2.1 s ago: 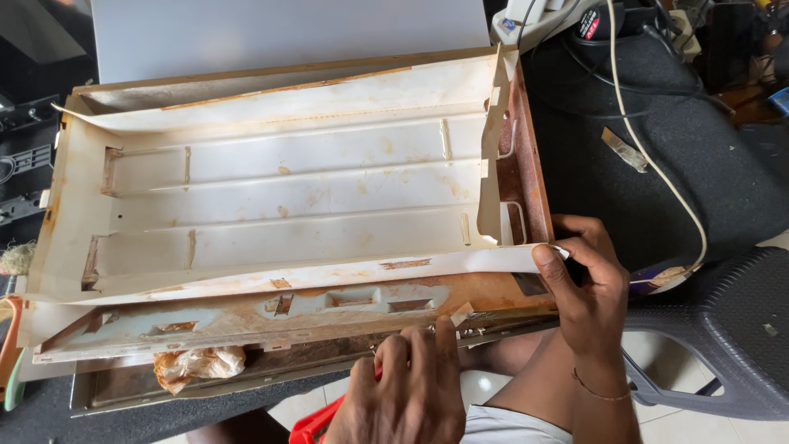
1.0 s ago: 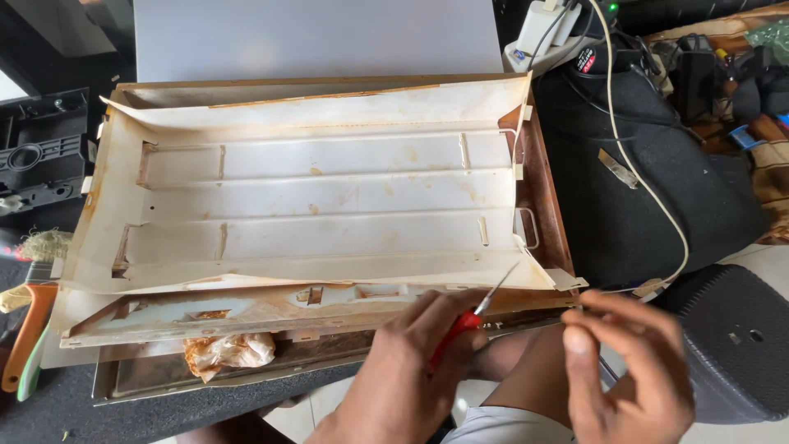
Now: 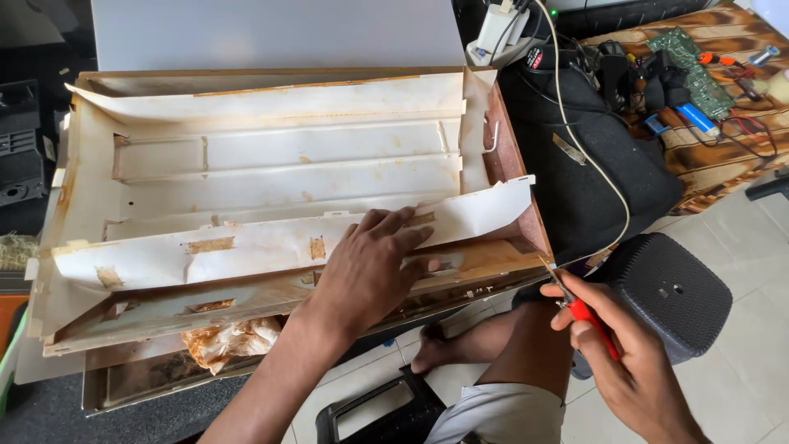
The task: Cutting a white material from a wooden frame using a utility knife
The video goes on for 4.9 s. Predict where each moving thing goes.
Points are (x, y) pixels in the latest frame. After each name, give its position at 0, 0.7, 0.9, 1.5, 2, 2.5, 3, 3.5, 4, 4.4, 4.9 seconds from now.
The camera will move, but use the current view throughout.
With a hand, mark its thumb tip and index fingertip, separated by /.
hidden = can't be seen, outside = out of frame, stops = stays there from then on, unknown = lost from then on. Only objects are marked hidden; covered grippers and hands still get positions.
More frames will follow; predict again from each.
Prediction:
red utility knife: (589, 323) (538, 288) (524, 290) (521, 299) (520, 301) (516, 301) (513, 302) (518, 294) (519, 305) stops
left hand: (437, 263)/(431, 226) (426, 254)/(419, 233) (423, 256)/(418, 234) stops
right hand: (582, 322)/(561, 276) (533, 291)/(484, 276) (532, 297)/(473, 274) (524, 310)/(475, 276) (502, 304)/(471, 279) (499, 300)/(467, 276) (497, 302)/(467, 275) (499, 295)/(475, 268) (507, 309)/(473, 280) (505, 307)/(477, 279) (511, 304)/(479, 275)

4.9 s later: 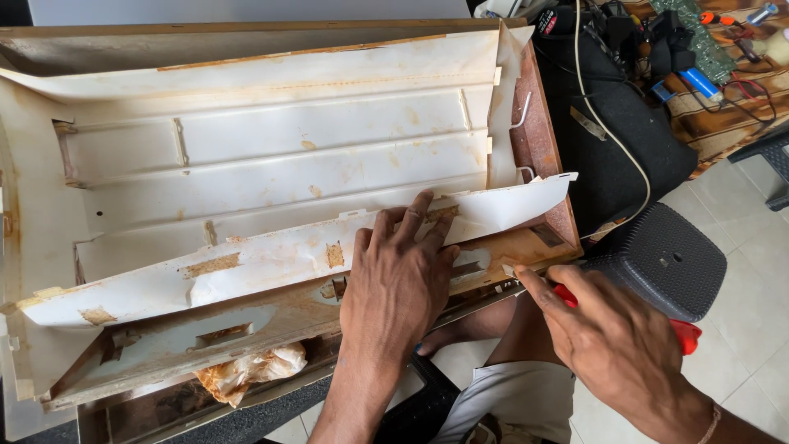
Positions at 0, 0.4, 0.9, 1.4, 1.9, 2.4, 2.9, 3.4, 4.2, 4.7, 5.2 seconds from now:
red utility knife: (570, 297) (580, 277) (586, 280) (582, 294) (585, 293) (591, 283) (600, 277) (603, 284) (608, 285) (610, 287) (621, 283)
right hand: (552, 299)/(518, 270) (563, 285)/(535, 253) (584, 302)/(541, 256) (577, 306)/(533, 270) (582, 306)/(538, 267) (588, 301)/(546, 264) (591, 298)/(555, 258) (599, 304)/(559, 258) (605, 308)/(566, 255) (608, 306)/(569, 258) (611, 304)/(576, 252)

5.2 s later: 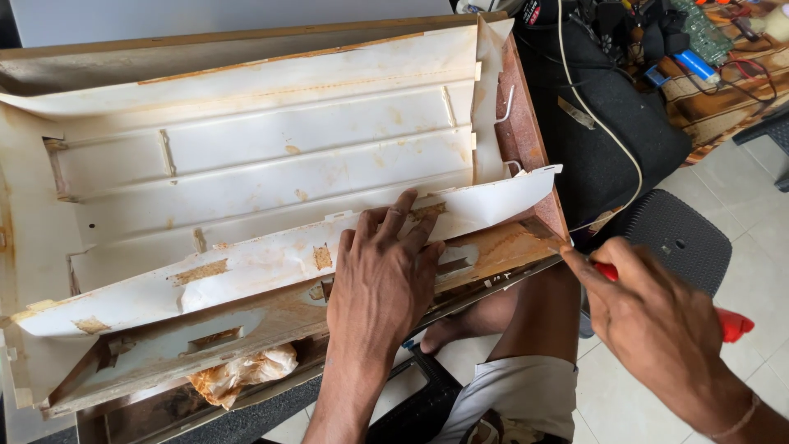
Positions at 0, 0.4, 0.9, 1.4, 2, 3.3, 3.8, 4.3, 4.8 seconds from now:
right hand: (601, 294)/(563, 244) (599, 297)/(561, 249) (598, 300)/(561, 255) (605, 301)/(564, 253) (607, 274)/(570, 242) (601, 285)/(566, 251) (603, 286)/(569, 249) (606, 299)/(572, 249) (590, 300)/(558, 255)

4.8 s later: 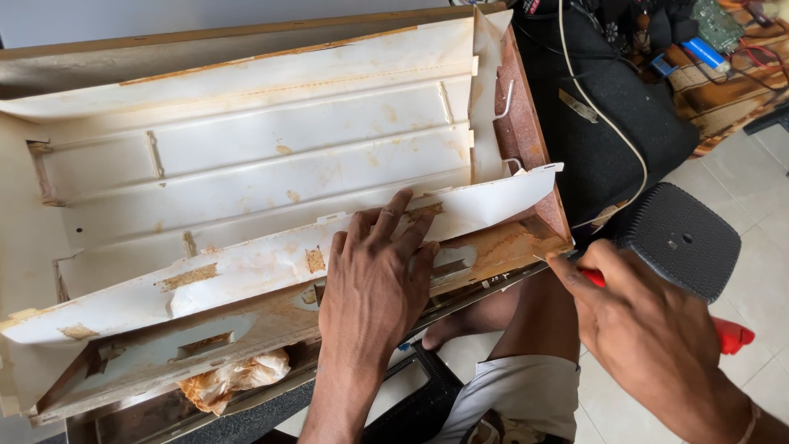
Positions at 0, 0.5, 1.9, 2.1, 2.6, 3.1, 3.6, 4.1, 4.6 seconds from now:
red utility knife: (595, 277) (596, 276) (583, 283) (580, 275) (577, 258) (573, 252) (575, 259) (582, 255) (583, 258)
right hand: (590, 302)/(557, 255) (597, 296)/(548, 244) (581, 301)/(541, 262) (576, 296)/(540, 256) (576, 283)/(538, 239) (568, 275)/(539, 239) (574, 285)/(540, 241) (584, 281)/(549, 242) (583, 286)/(546, 247)

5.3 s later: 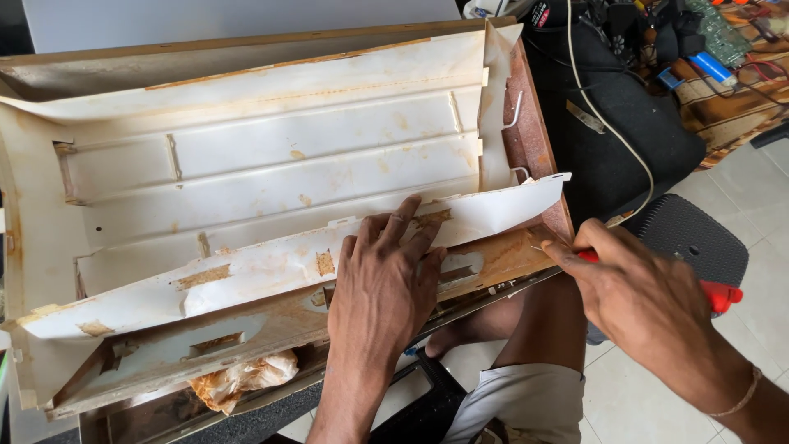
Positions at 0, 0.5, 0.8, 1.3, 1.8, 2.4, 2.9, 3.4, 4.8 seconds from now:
red utility knife: (589, 257) (581, 250) (584, 245) (579, 242) (576, 240) (580, 253) (580, 248) (575, 273) (575, 257)
right hand: (585, 281)/(547, 245) (582, 272)/(541, 241) (578, 261)/(542, 241) (579, 260)/(538, 236) (584, 263)/(539, 238) (583, 272)/(542, 241) (578, 267)/(539, 238) (583, 300)/(534, 261) (584, 279)/(535, 255)

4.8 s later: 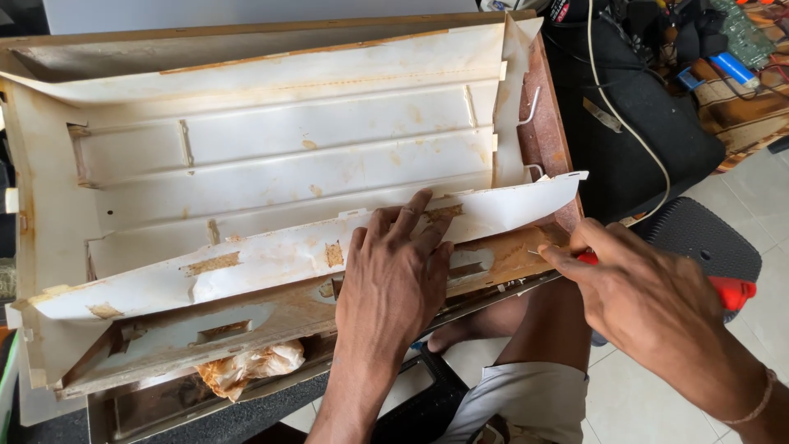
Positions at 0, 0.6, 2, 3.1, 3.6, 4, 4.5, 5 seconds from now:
red utility knife: (589, 259) (589, 248) (585, 268) (588, 276) (592, 275) (596, 268) (594, 275) (590, 278)
right hand: (597, 281)/(548, 255) (591, 272)/(547, 243) (591, 298)/(543, 256) (592, 309)/(549, 265) (596, 300)/(554, 260) stops

